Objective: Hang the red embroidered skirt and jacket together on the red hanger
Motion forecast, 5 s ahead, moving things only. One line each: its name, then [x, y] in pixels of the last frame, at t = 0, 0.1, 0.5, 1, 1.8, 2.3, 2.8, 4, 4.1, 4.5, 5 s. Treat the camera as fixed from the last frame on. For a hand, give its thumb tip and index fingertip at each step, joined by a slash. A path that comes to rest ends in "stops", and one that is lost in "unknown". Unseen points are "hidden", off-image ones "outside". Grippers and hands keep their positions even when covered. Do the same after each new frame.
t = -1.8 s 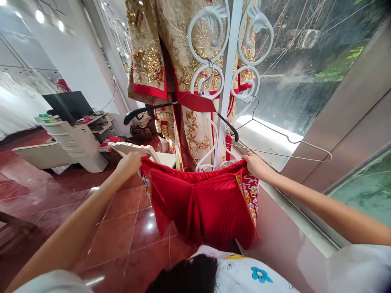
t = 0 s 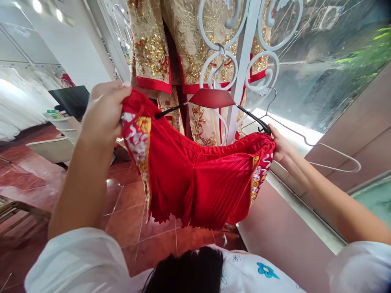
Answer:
red embroidered skirt: [199, 179] [200, 179] [206, 181] [218, 173] [200, 163] [199, 162] [207, 164] [207, 156] stops
red hanger: [211, 98] [210, 98] [210, 98] [210, 99] [202, 96] [214, 98] stops
right hand: [265, 120]/[261, 133] [265, 121]/[259, 133] [269, 121]/[264, 130] [292, 130]/[289, 124] [243, 149]/[237, 144] [251, 127]/[251, 120] [250, 119]/[252, 120] [210, 182]/[209, 184] [208, 183]/[207, 184] [208, 190]/[206, 195] [213, 186]/[212, 189]

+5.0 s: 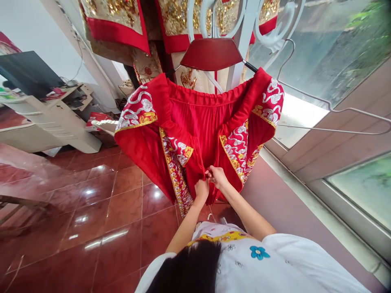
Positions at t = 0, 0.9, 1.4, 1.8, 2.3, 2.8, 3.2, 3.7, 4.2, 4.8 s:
right hand: [210, 170]/[208, 173] [205, 171]/[204, 175] [206, 178]/[205, 182] [206, 163]/[204, 168] [206, 140]/[203, 148] [209, 141]/[211, 143] [212, 152]/[211, 151] [213, 164]/[211, 170] [211, 166]/[208, 167] [209, 172]/[206, 173]

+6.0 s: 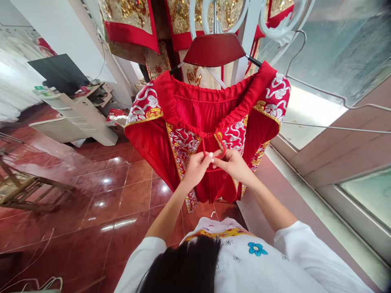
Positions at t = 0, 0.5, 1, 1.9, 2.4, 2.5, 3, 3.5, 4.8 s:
red embroidered skirt: [208, 138] [207, 145] [207, 148] [208, 145] [207, 146] [208, 145] [207, 142] [209, 142] [214, 143]
left hand: [211, 153]/[211, 161] [168, 131]/[163, 137] [203, 127]/[203, 130] [179, 123]/[180, 125] [215, 107]/[211, 110] [213, 108]/[209, 111] [194, 117]/[194, 117] [195, 110]/[188, 110] [155, 60]/[153, 62]
right hand: [208, 160]/[210, 161] [238, 130]/[240, 133] [220, 121]/[221, 122] [236, 131]/[236, 132] [214, 103]/[205, 102] [214, 106]/[204, 104] [229, 112]/[226, 114] [226, 110]/[231, 113] [297, 65]/[283, 82]

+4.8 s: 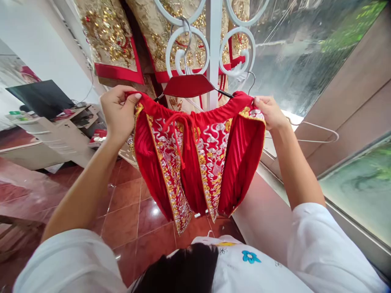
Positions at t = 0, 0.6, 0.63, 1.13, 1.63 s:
red embroidered skirt: [197, 159] [196, 160] [196, 161] [196, 159] [204, 146]
left hand: [140, 94]/[138, 95] [126, 142]/[122, 147] [127, 142]/[124, 149] [142, 150]/[137, 153] [230, 207]/[227, 209]
right hand: [251, 96]/[245, 106] [245, 111]/[241, 105] [244, 111]/[240, 106] [251, 110]/[240, 109] [244, 245]/[246, 237]

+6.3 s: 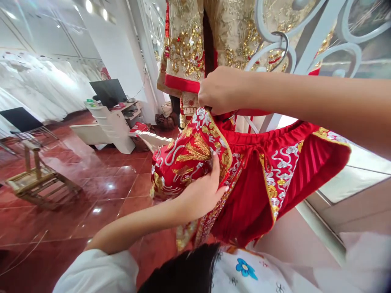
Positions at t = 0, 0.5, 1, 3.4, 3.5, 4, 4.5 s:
red embroidered skirt: [263, 183] [263, 183] [263, 183] [263, 183] [263, 183] [252, 188] [256, 193]
red embroidered jacket: [183, 167] [200, 180] [196, 177] [187, 158] [186, 167] [291, 127] [322, 146]
red hanger: [250, 112] [252, 110] [255, 108] [248, 102] stops
right hand: [197, 100]/[205, 103] [211, 106]/[207, 103] [292, 101]/[293, 119] [305, 127]/[301, 134] [313, 124]/[300, 134] [332, 134]/[341, 137] [340, 132]/[366, 120]

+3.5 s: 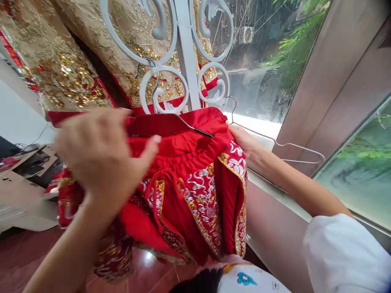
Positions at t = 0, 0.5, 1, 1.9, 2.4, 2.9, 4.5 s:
red embroidered skirt: [192, 199] [201, 199] [208, 199] stops
red embroidered jacket: [119, 220] [209, 129] [230, 139] [213, 144] [208, 153] [226, 153] [246, 160]
left hand: [157, 137]/[132, 108] [227, 156]/[210, 154] [234, 126]/[225, 132] unknown
right hand: [221, 123]/[218, 133] [234, 126]/[240, 127] [235, 125]/[244, 112] [206, 164]/[207, 179] [225, 173]/[228, 177] [242, 182]/[238, 184] [258, 149]/[245, 142]

